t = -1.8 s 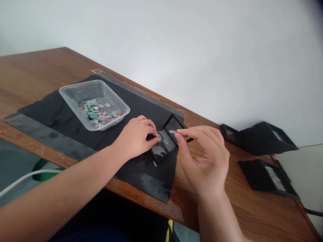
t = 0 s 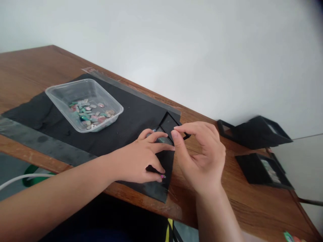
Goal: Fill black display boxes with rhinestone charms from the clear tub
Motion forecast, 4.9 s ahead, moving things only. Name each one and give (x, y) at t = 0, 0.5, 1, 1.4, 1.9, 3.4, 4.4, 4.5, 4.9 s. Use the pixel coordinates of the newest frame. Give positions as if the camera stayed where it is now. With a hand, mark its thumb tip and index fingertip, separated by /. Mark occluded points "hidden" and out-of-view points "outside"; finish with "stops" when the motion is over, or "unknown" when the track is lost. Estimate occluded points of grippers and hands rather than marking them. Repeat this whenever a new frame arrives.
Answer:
bright pink rhinestone charm: (164, 177) (164, 178) (163, 178) hidden hidden (159, 138) (156, 134) stops
left hand: (162, 179)/(165, 177) (164, 182)/(167, 180) (166, 182)/(165, 179) (159, 146)/(159, 145) (156, 141)/(158, 137) (159, 139)/(158, 139) (156, 136)/(159, 129) (157, 137)/(157, 126) (153, 131)/(146, 137)
right hand: (177, 132)/(176, 134) (174, 133)/(172, 134) (175, 133)/(174, 132) (195, 128)/(197, 124) (196, 134)/(198, 133) (182, 141)/(179, 141) (164, 147)/(164, 152) (165, 145)/(166, 149) (164, 143)/(162, 144)

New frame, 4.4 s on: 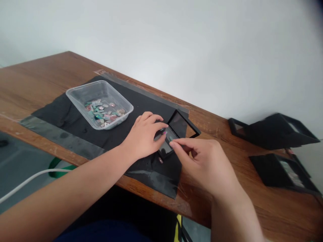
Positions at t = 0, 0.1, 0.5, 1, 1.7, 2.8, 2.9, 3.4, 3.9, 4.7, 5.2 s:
bright pink rhinestone charm: (165, 132) (164, 133) (164, 133) (168, 138) hidden (167, 139) stops
left hand: (165, 135)/(167, 127) (166, 136)/(165, 124) (162, 130)/(155, 135) (162, 133)/(151, 143) (170, 138)/(170, 133) (169, 132)/(170, 133) (167, 130)/(168, 132) (167, 132)/(168, 135) (168, 131)/(170, 133) (162, 134)/(165, 131) (162, 135)/(163, 129)
right hand: (173, 144)/(173, 149) (174, 143)/(175, 147) (173, 141)/(170, 142) (174, 141)/(170, 140) (175, 136)/(172, 137) (175, 135)/(170, 132) (173, 137)/(169, 131) (171, 137)/(167, 131) (176, 131)/(172, 129) (173, 140)/(170, 142) (175, 144)/(171, 144)

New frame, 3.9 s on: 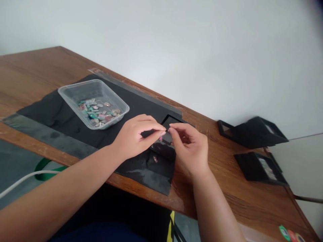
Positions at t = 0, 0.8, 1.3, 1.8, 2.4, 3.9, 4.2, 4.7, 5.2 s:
left hand: (163, 131)/(165, 133) (157, 134)/(159, 131) (157, 135)/(158, 129) (157, 136)/(158, 129) (157, 136)/(155, 130) (152, 135)/(154, 130) (151, 134)/(151, 134) (157, 131)/(157, 131) (160, 137)/(162, 136)
right hand: (170, 131)/(167, 129) (166, 140)/(164, 142) (169, 144)/(165, 143) (165, 142)/(163, 140) (169, 141)/(168, 144) (165, 146)/(163, 141) (167, 143)/(166, 141) (167, 141)/(168, 138) (164, 143)/(164, 137)

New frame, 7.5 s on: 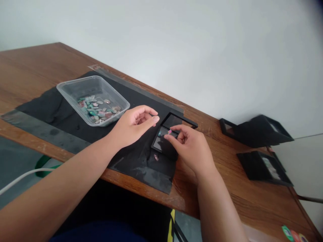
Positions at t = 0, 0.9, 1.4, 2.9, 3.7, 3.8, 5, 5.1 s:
pale pink oval charm: (156, 157) (156, 157) (156, 157) (154, 156) (171, 141) (171, 141) (168, 138) (168, 138)
left hand: (159, 119)/(157, 116) (156, 129)/(154, 117) (155, 130)/(153, 115) (158, 123)/(155, 119) (158, 137)/(156, 126) (158, 137)/(156, 126) (155, 125)/(160, 118) (148, 118)/(156, 110)
right hand: (166, 136)/(169, 132) (169, 141)/(170, 134) (168, 141)/(167, 137) (157, 158)/(152, 158) (174, 142)/(173, 146) (175, 141)/(174, 145) (174, 141)/(174, 139) (174, 141)/(174, 138)

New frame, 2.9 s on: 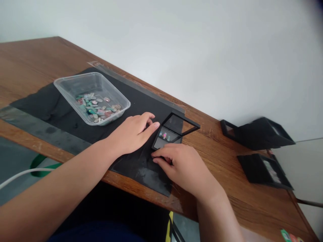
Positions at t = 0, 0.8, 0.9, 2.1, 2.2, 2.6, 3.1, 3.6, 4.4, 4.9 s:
pale pink oval charm: (153, 157) (171, 142) (171, 142) (169, 138) (169, 138) hidden hidden hidden (171, 139) (171, 138)
left hand: (159, 123)/(156, 119) (158, 138)/(156, 126) (158, 138)/(156, 126) (156, 126)/(161, 118) (149, 118)/(157, 110) (117, 110)/(117, 104) (117, 109)/(116, 110) (119, 112)/(119, 112) (123, 98)/(120, 99) (115, 92)/(115, 95)
right hand: (157, 159)/(152, 159) (175, 142)/(174, 146) (175, 142)/(174, 146) (174, 142)/(174, 140) (174, 142)/(175, 139) (172, 142)/(175, 141) (172, 139)/(177, 141) (174, 146)/(175, 143) (176, 142)/(173, 142) (177, 140)/(171, 141)

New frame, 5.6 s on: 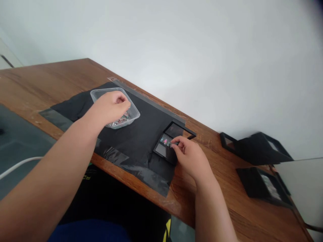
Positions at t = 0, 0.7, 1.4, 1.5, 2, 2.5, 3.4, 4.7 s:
left hand: (127, 103)/(128, 106) (126, 101)/(128, 99) (125, 121)/(126, 115) (124, 121)/(127, 117) (125, 113)/(126, 114) (147, 106)/(144, 107) (172, 134)/(170, 133) (165, 132)/(165, 133)
right hand: (175, 146)/(171, 145) (171, 146)/(171, 144) (171, 146)/(171, 145) (171, 146)/(172, 145) (171, 146)/(171, 145) (172, 144)/(173, 144) (174, 143)/(174, 138) (173, 148)/(174, 147)

